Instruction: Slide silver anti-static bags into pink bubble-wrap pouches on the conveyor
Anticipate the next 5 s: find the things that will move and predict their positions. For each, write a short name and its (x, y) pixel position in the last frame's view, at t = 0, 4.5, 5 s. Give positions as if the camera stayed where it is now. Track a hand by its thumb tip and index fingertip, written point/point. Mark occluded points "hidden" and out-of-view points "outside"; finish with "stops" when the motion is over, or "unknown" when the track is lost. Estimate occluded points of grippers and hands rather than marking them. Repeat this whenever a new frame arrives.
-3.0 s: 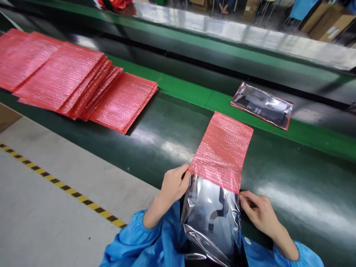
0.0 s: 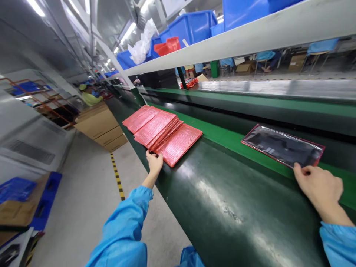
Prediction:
silver anti-static bag: (283, 146) hidden (322, 220)
pink bubble-wrap pouch: hidden (242, 156) (238, 166)

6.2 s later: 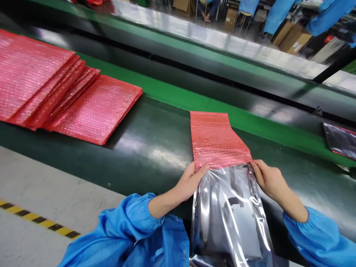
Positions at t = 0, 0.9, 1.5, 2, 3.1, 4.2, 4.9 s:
silver anti-static bag: (229, 217) (215, 229) (212, 259) (241, 118) hidden hidden hidden
pink bubble-wrap pouch: (217, 142) (217, 160) (213, 193) (225, 132) (167, 115) (84, 109) (84, 109)
left hand: (213, 166)/(216, 165) (186, 183)/(188, 192) (175, 245)/(169, 257) (171, 138)/(147, 155) (139, 119)/(143, 119) (188, 116)/(178, 132) (193, 126)/(183, 138)
right hand: (252, 166)/(247, 167) (239, 206)/(244, 216) (241, 252)/(256, 260) (271, 112)/(285, 142) (190, 176)/(190, 181) (212, 145)/(209, 148) (213, 144)/(209, 148)

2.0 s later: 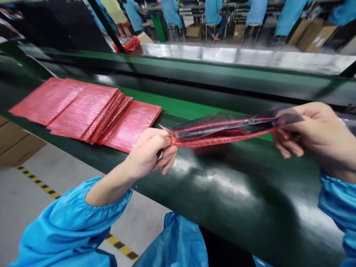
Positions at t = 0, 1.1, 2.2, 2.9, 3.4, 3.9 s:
pink bubble-wrap pouch: (224, 137) (180, 127) (122, 127) stops
left hand: (179, 144)/(163, 157) (158, 131)/(162, 131) (198, 126)/(190, 141) (204, 135)/(195, 146) (204, 137)/(196, 147) (203, 138)/(196, 148)
right hand: (262, 117)/(282, 144) (201, 179)/(202, 185) (224, 152)/(221, 155) stops

